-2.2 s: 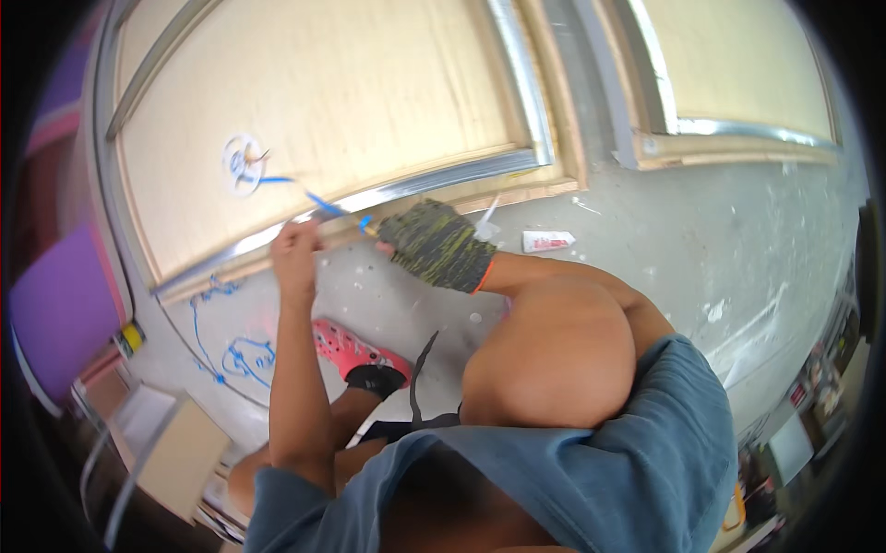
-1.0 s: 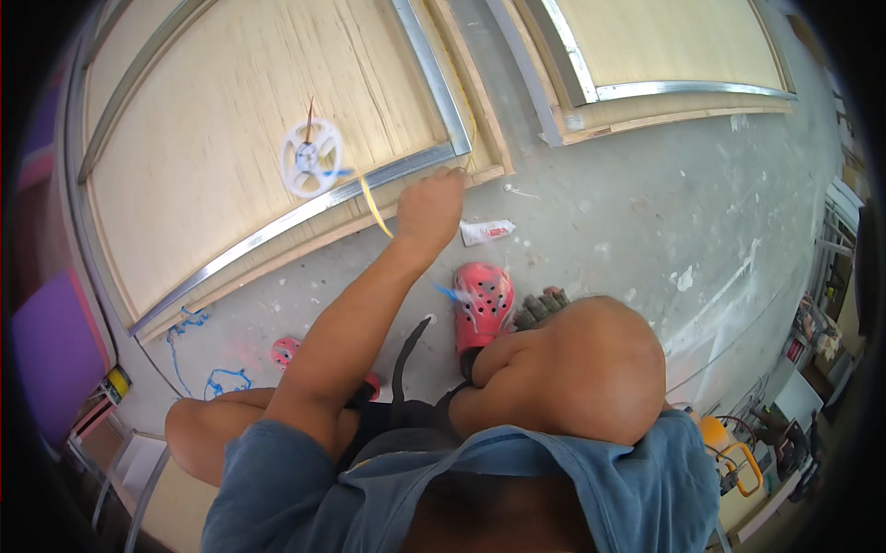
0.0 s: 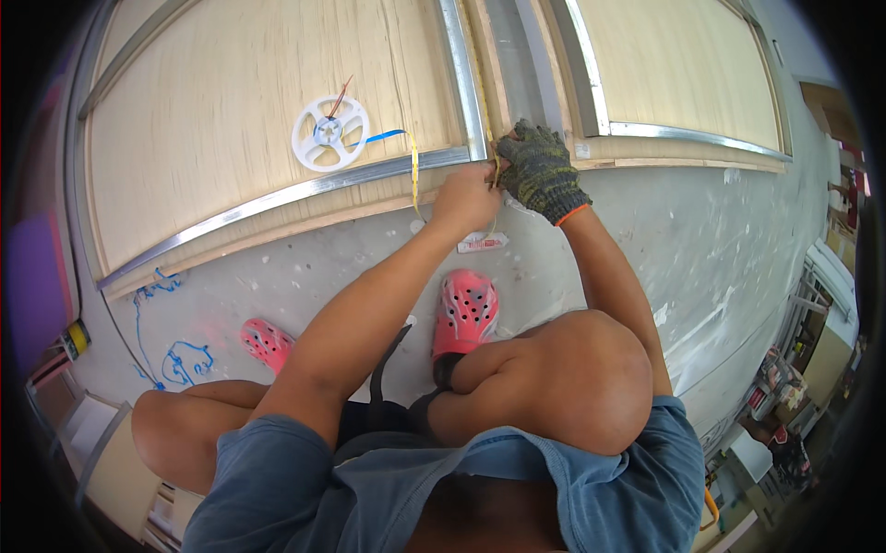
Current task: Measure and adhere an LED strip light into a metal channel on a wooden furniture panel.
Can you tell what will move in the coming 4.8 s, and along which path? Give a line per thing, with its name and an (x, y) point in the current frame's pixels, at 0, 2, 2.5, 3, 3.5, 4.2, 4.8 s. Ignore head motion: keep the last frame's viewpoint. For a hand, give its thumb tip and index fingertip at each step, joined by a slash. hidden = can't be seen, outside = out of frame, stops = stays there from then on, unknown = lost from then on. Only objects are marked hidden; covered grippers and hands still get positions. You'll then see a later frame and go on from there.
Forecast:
left hand: (497, 189)/(495, 164) (495, 188)/(487, 180) (478, 191)/(484, 181) (493, 193)/(484, 183) (482, 195)/(482, 182) (473, 194)/(479, 181) (479, 195)/(469, 184)

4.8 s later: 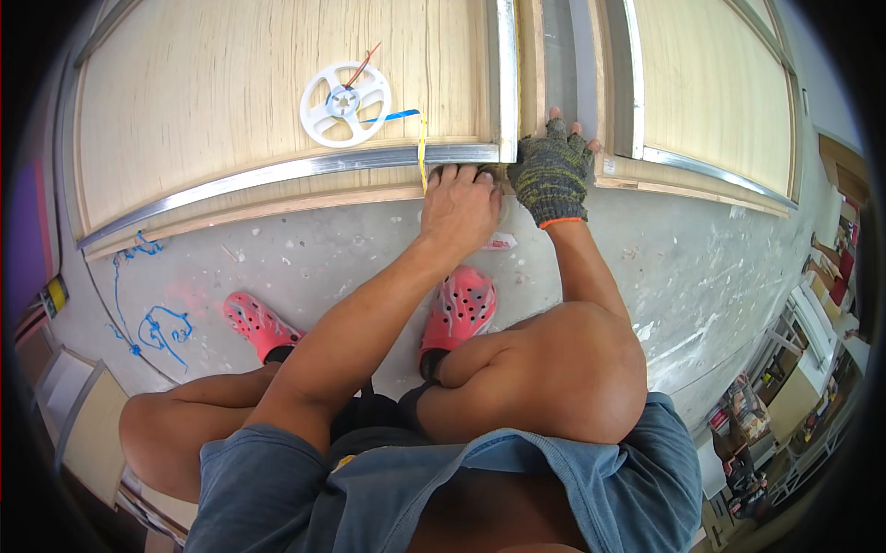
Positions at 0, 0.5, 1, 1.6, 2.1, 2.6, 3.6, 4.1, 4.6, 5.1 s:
yellow LED strip with blue backing: (422, 173) (428, 178) (441, 185) (445, 191) (440, 189) (441, 168) (411, 163) (480, 181) (484, 194) (481, 194)
left hand: (496, 195)/(486, 179) (504, 205)/(516, 187) (531, 210)/(535, 210) (529, 206)/(542, 212) (520, 210)/(518, 203) (502, 182)/(490, 185) (460, 196)/(473, 182) (456, 195)/(454, 174) (442, 204)/(445, 164) (450, 208)/(439, 171)
right hand: (513, 164)/(527, 141) (523, 165)/(527, 152) (527, 164)/(530, 153) (528, 165)/(529, 155) (517, 173)/(513, 133) (524, 172)/(525, 156) (517, 163)/(519, 113) (517, 160)/(521, 119) (516, 161)/(521, 127) (503, 173)/(518, 106)

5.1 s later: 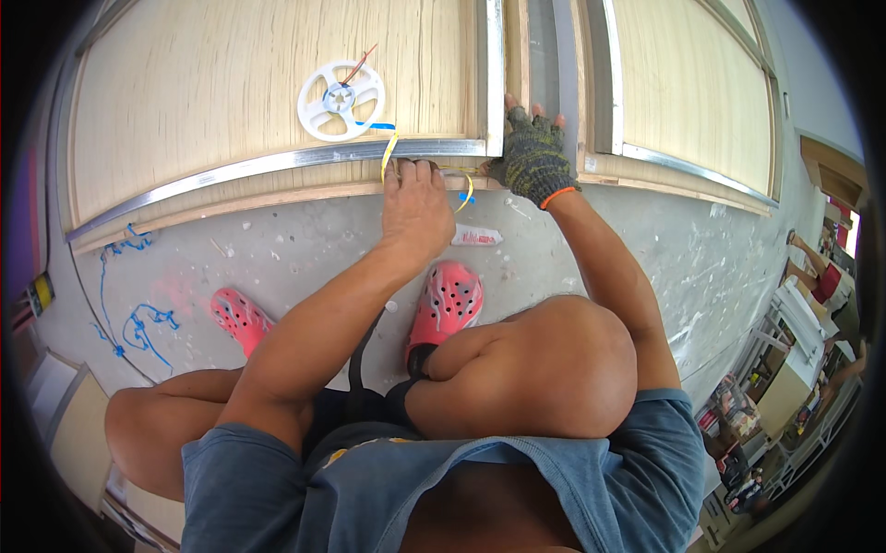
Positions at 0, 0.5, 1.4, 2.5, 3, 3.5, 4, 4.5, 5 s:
yellow LED strip with blue backing: (468, 191) (441, 197) (352, 180) (375, 176) (379, 176) (373, 175) (369, 175) (345, 178) (347, 176)
left hand: (438, 203)/(428, 168) (426, 225)/(410, 204) (462, 203)/(462, 179) (357, 194)/(350, 170) (356, 189)/(358, 178) (335, 193)/(353, 176) (332, 195)/(347, 175) (304, 192)/(327, 181) (311, 196)/(329, 181)
right hand: (489, 171)/(503, 108) (482, 173)/(505, 106) (481, 173)/(491, 115) (504, 159)/(511, 127) (507, 155)/(510, 115) (495, 168)/(507, 107) unknown

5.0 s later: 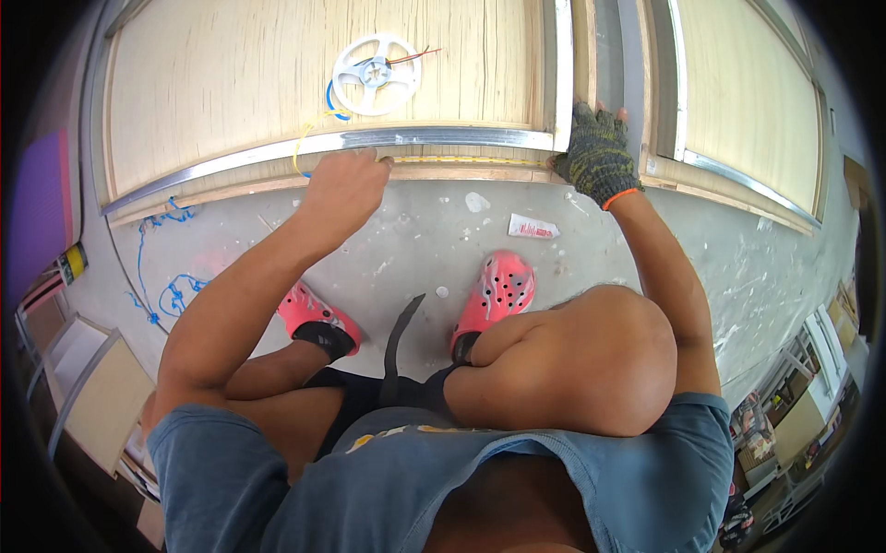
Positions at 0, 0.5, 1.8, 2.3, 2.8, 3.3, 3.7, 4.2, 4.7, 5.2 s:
white plastic reel: (377, 75) (377, 75) (377, 75) (377, 75) (377, 75) (377, 75) (377, 75) (377, 75) (377, 75) (302, 56)
yellow LED strip with blue backing: (404, 159) (402, 159) (402, 157) (402, 160) (380, 157) (401, 160) (395, 162) (345, 140) (311, 166) (313, 155)
left hand: (367, 177)/(385, 163) (364, 173)/(374, 171) (355, 180)/(380, 165) (352, 178)/(382, 160) (350, 185)/(369, 168) (353, 177)/(381, 156) (348, 183)/(376, 159) (360, 184)/(366, 167) (331, 65)/(319, 51) (307, 39)/(296, 44)

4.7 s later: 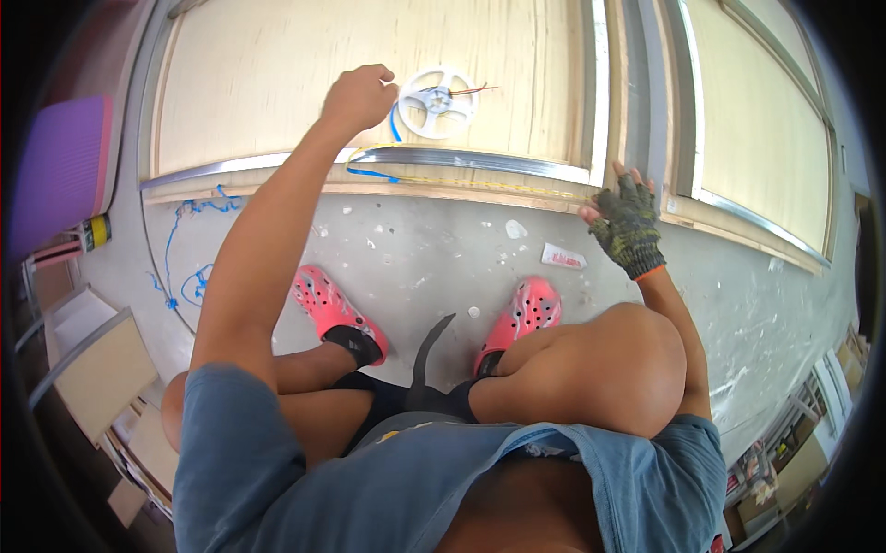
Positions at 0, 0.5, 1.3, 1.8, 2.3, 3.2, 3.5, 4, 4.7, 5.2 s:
white plastic reel: (438, 101) (383, 71) (293, 80) (319, 134) (358, 130) (309, 149) (331, 153) (218, 189) (191, 214) (222, 184)
yellow LED strip with blue backing: (371, 174) (377, 163) (352, 140) (345, 180) (354, 185) (292, 194) (337, 174) (214, 246) (194, 192) (170, 211)
long crinkled blue backing ribbon: (180, 216) (180, 216) (180, 216) (161, 242) (233, 320) (140, 245) stops
left hand: (403, 84)/(392, 70) (386, 57)/(373, 59) (270, 83)/(269, 77) (245, 189)/(238, 203) (330, 298)/(327, 280) (238, 160)/(248, 162) (291, 162)/(314, 127) (201, 125)/(207, 160) (124, 175)/(144, 177) (139, 137)/(156, 123)
right hand: (585, 209)/(602, 200) (506, 165)/(518, 160) (278, 65)/(312, 26) (316, 109)/(333, 97) (324, 131)/(348, 132) (279, 199)/(296, 200) (259, 212)/(268, 211) (202, 270)/(206, 257) (115, 238)/(149, 218) (160, 234)/(170, 222)

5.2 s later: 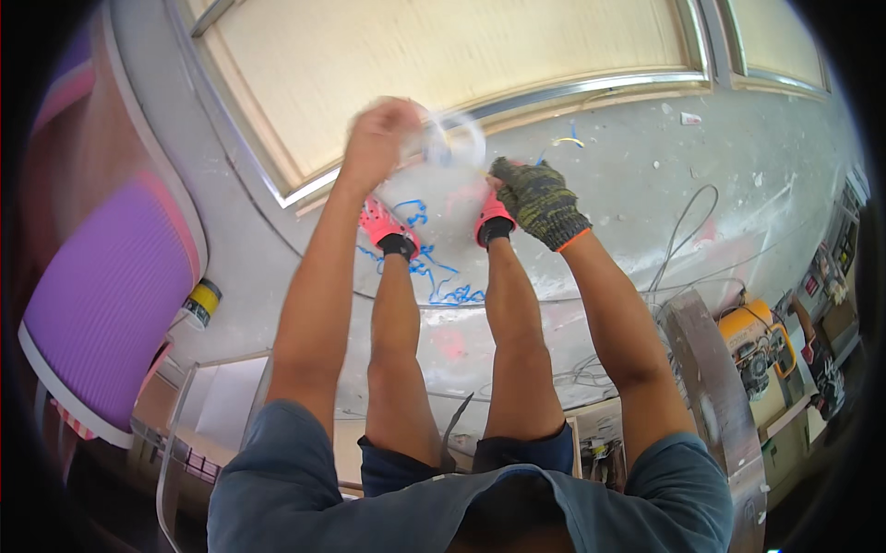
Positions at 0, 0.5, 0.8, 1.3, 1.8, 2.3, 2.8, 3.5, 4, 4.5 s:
white plastic reel: (451, 142) (365, 84) (314, 55) (244, 23) stops
yellow LED strip with blue backing: (498, 169) (426, 168) (435, 235) (449, 172) (435, 168) (457, 107) (527, 114) (538, 112) (532, 110) (502, 119)
left hand: (407, 115)/(407, 99) (357, 78)/(378, 81) (251, 62)/(258, 57) (340, 189)/(369, 154) (356, 214)/(359, 207) (534, 157)/(528, 140) (613, 115)/(611, 94) (618, 99)/(614, 91) (605, 94)/(598, 95) (165, 260)/(147, 244)
right hand: (494, 193)/(497, 179) (465, 217)/(459, 207) (471, 255)/(469, 247) (407, 237)/(405, 222) (479, 227)/(478, 195) (605, 147)/(605, 136) (625, 103)/(621, 87) (622, 100)/(622, 91) (614, 99)/(615, 95) (617, 100)/(616, 96)

